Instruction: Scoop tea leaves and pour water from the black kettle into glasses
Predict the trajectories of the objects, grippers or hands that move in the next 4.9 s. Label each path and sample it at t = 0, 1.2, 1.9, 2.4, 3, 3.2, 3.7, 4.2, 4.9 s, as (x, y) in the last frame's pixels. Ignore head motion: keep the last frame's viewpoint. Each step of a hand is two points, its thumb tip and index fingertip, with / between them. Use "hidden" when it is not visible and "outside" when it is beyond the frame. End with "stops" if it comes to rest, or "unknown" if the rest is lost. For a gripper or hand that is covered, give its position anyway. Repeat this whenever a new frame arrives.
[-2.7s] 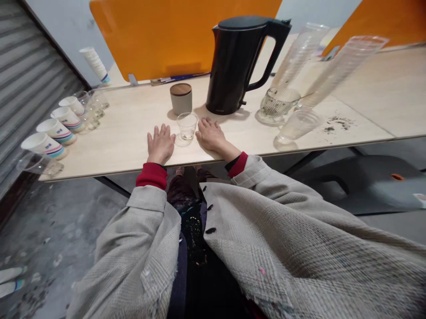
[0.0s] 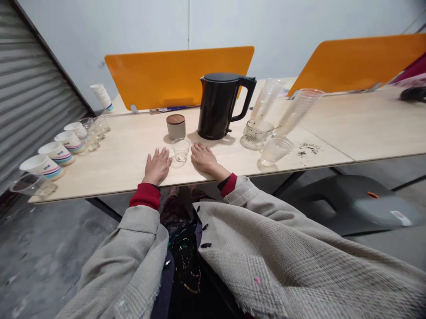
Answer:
right hand: (192, 155)/(191, 148) (193, 155)/(191, 148) (193, 156)/(192, 150) (193, 157)/(192, 150) (193, 157)/(192, 150) (193, 156)/(192, 150) (193, 156)/(192, 150) (193, 157)/(193, 146) (184, 160)/(188, 142)

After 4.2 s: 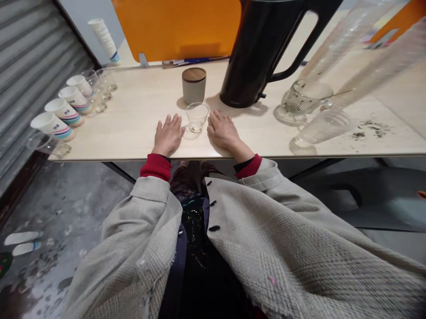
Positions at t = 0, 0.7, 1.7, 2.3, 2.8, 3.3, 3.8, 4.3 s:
clear plastic cup with tea: (196, 118) (196, 119) (140, 108) (89, 119) (87, 122) stops
left hand: (183, 128)/(181, 118) (183, 128)/(181, 118) (146, 142)/(146, 138) (145, 145)/(145, 138) (142, 146)/(146, 140) stops
right hand: (209, 127)/(209, 113) (197, 130)/(205, 108) (143, 115)/(150, 100) (97, 127)/(104, 118) (97, 127)/(100, 116) (90, 126)/(98, 116) (95, 127)/(99, 119) (94, 128)/(99, 119)

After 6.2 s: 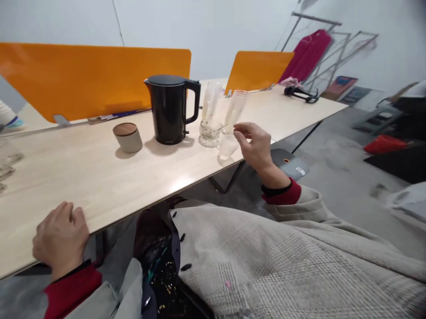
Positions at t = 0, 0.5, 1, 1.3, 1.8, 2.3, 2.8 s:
empty clear plastic cup: (228, 145) (228, 144) (228, 147) (185, 134) (133, 162) stops
right hand: (231, 134)/(227, 130) (229, 145)/(225, 148) (235, 137)/(230, 140) (189, 139)/(185, 144) (136, 162)/(133, 167) (150, 158)/(142, 154) (127, 133)/(132, 121)

